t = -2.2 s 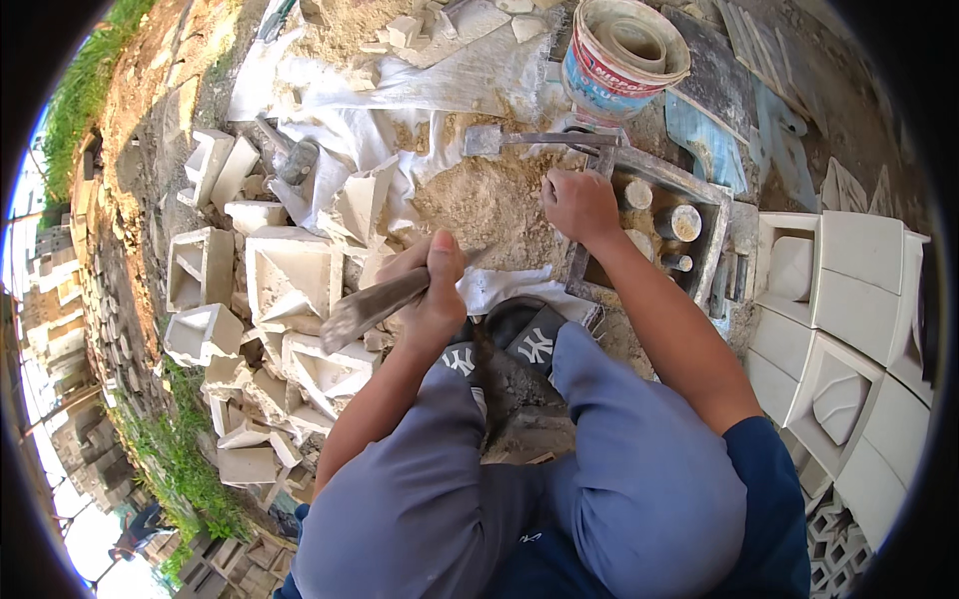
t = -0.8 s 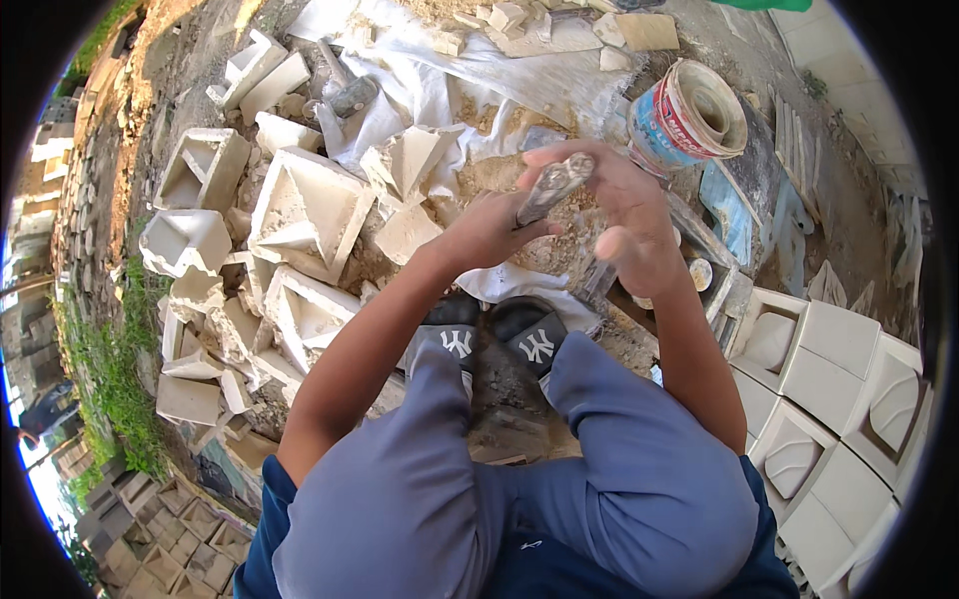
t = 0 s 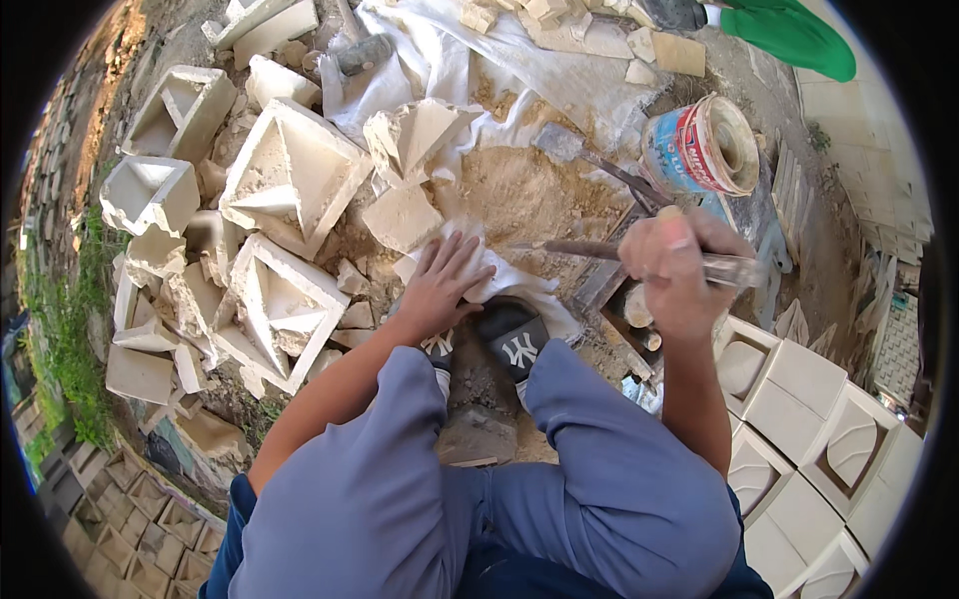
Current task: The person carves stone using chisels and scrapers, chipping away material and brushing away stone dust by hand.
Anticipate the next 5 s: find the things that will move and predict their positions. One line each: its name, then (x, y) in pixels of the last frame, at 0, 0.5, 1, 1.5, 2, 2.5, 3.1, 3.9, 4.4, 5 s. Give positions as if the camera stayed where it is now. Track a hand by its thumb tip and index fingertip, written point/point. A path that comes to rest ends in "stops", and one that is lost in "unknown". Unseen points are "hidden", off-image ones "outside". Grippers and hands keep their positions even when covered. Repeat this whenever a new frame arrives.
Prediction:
bunch of metal chisels: (637, 255) (625, 268) (659, 275) (643, 268) (660, 277) (640, 270) (655, 287) (648, 260) (669, 294) (683, 237)
left hand: (480, 307)/(495, 271) (481, 295)/(495, 270) (478, 293)/(492, 269) (484, 294)/(496, 271) (478, 293)/(492, 270) (478, 295)/(493, 268) (482, 297)/(481, 247) (493, 247)/(486, 177) (484, 211)/(458, 130) (426, 164)/(460, 205)
right hand: (658, 228)/(654, 261) (656, 242)/(654, 274) (665, 243)/(666, 275) (650, 238)/(650, 268) (684, 244)/(682, 276) (639, 236)/(642, 267) (675, 266)/(679, 307) (678, 227)/(685, 267) (664, 284)/(686, 319) (717, 187)/(722, 231)

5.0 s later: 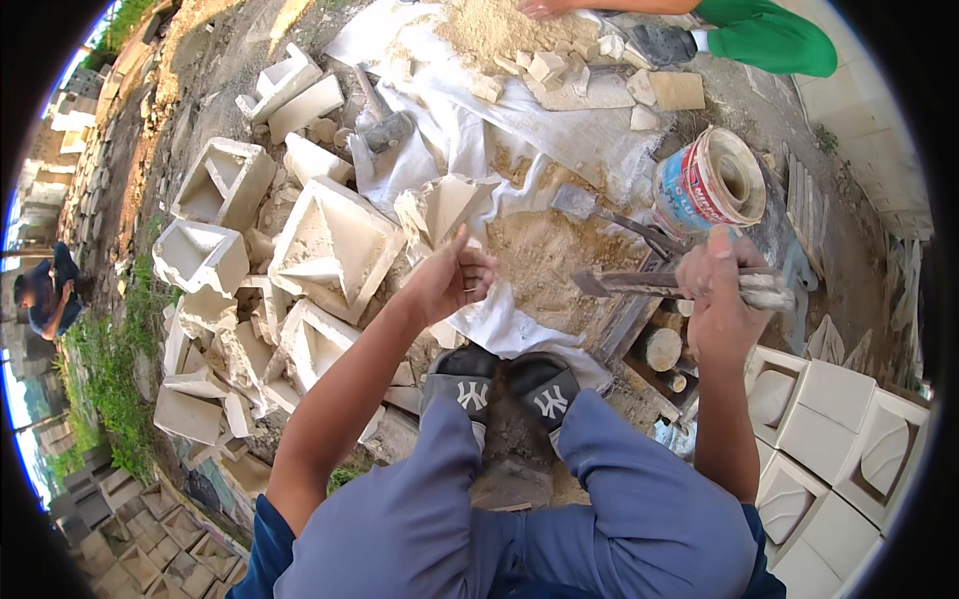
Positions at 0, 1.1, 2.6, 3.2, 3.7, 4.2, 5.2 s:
bunch of metal chisels: (682, 286) (689, 320) (685, 290) (683, 294) (701, 308) (695, 307) (702, 289)
left hand: (465, 237)/(497, 273) (458, 255)/(501, 263) (501, 313)/(500, 264) (540, 306)/(539, 244) (544, 303)/(528, 234) (538, 303)/(516, 232) (512, 308)/(501, 246)
right hand: (708, 235)/(717, 275) (721, 314)/(706, 338) (721, 249)/(713, 286) (725, 260)/(714, 297) (750, 280)/(724, 319) (778, 295)/(729, 326) (791, 276)/(746, 309)

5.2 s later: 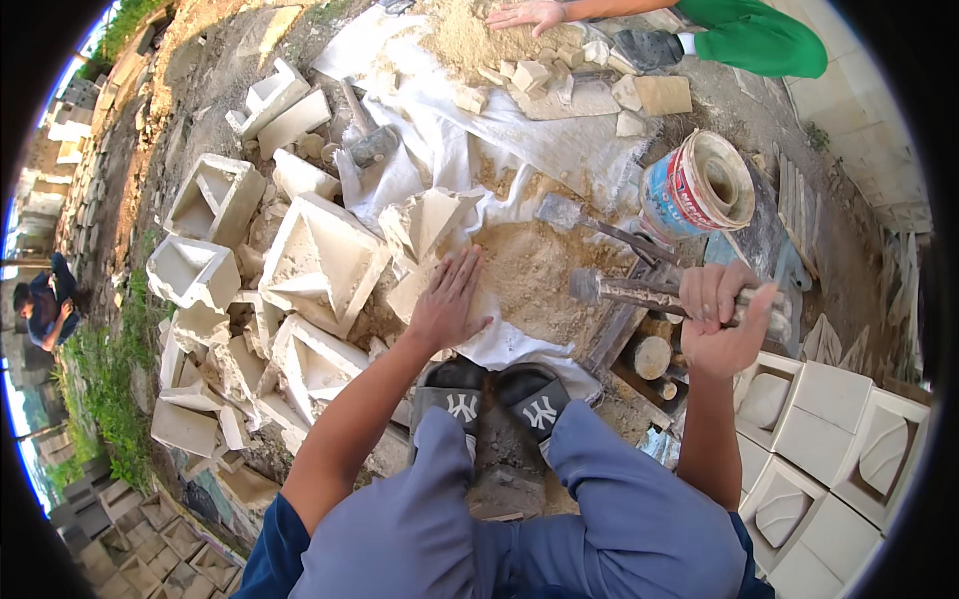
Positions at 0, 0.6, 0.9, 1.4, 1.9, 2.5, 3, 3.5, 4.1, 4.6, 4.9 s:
bunch of metal chisels: (679, 299) (669, 313) (656, 302) (665, 282) (646, 270) (659, 299) (670, 304) (669, 302) (674, 322) (657, 314) (652, 315)
left hand: (492, 321)/(479, 259) (511, 355)/(506, 306) (512, 354)/(507, 305) (504, 359)/(498, 308) (502, 362)/(500, 309) (504, 374)/(503, 310) (498, 373)/(498, 311) (500, 371)/(501, 311) (495, 373)/(498, 311) (503, 371)/(504, 311) (502, 378)/(503, 311)
right hand: (772, 282)/(726, 318) (748, 282)/(706, 320) (738, 280)/(695, 313) (830, 320)/(740, 295) (777, 276)/(715, 282) (714, 278)/(706, 318) (716, 271)/(711, 315) (708, 275)/(696, 313) (729, 310)/(714, 349) (714, 284)/(700, 319) (705, 305)/(691, 336)

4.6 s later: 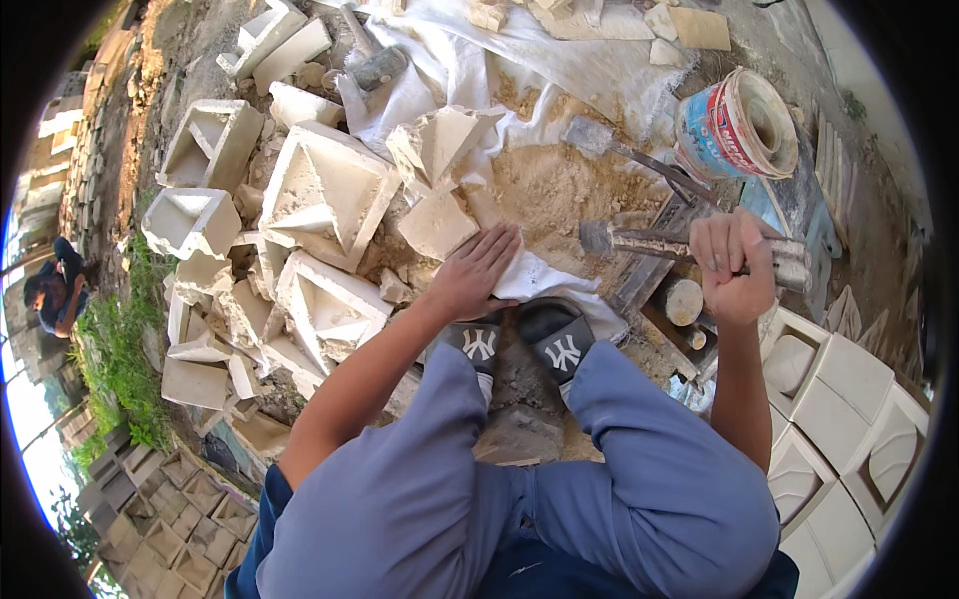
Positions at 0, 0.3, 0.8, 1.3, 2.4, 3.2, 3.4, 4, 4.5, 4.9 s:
bunch of metal chisels: (694, 250) (691, 252) (699, 242) (688, 216) (657, 216) (621, 262) (602, 280) (629, 229) (648, 249) (672, 241)
right hand: (761, 225)/(740, 262) (753, 248)/(732, 281) (771, 232)/(739, 267) (800, 215)/(743, 215) (809, 287)/(704, 231) (679, 345)/(664, 329) (632, 394)/(641, 359) (728, 287)/(674, 283) (818, 335)/(704, 310) (810, 313)/(695, 285)

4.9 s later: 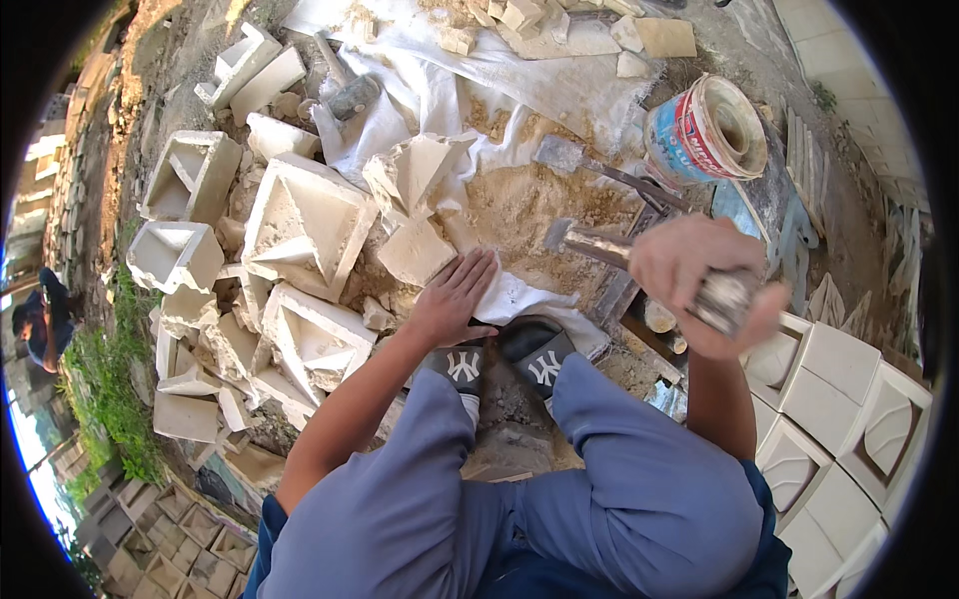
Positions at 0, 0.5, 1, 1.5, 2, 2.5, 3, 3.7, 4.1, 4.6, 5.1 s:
bunch of metal chisels: (644, 261) (632, 213) (644, 262) (618, 290) (604, 255) (666, 268) (623, 211) (609, 167) (608, 172) (585, 166) (561, 153)
left hand: (498, 332)/(495, 261) (495, 332)/(492, 260) (489, 264)/(457, 200) (368, 246)/(315, 219) (380, 251)/(332, 222) (374, 251)/(326, 223) (375, 252)/(329, 223) (394, 262)/(354, 217) (419, 288)/(411, 237) (418, 288)/(414, 240) (440, 303)/(445, 260)
right hand: (777, 315)/(670, 299) (733, 187)/(639, 223) (775, 273)/(680, 286) (772, 319)/(678, 298) (694, 305)/(660, 260) (692, 260)/(715, 271) (648, 201)/(676, 205) (601, 131)/(637, 154) (573, 133)/(610, 162) (546, 132)/(596, 156) (527, 121)/(576, 154)

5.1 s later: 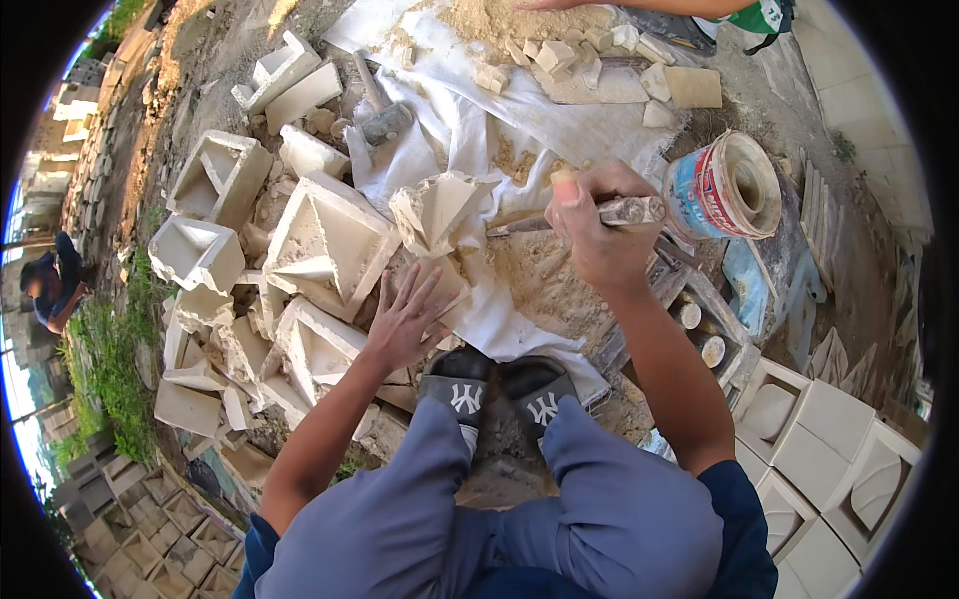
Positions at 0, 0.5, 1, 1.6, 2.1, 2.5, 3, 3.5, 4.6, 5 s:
bunch of metal chisels: (577, 217) (611, 271) (621, 293) (646, 311) (636, 311) (629, 306) (487, 242) (448, 272) (488, 302) (504, 319)
right hand: (548, 184)/(592, 217) (588, 239)/(616, 264) (625, 306)/(654, 315) (654, 330)/(683, 334) (640, 327)/(668, 327) (595, 317)/(618, 289) (560, 311)/(590, 218) (593, 294)/(605, 248) (599, 291)/(601, 272) (594, 297)/(603, 298)

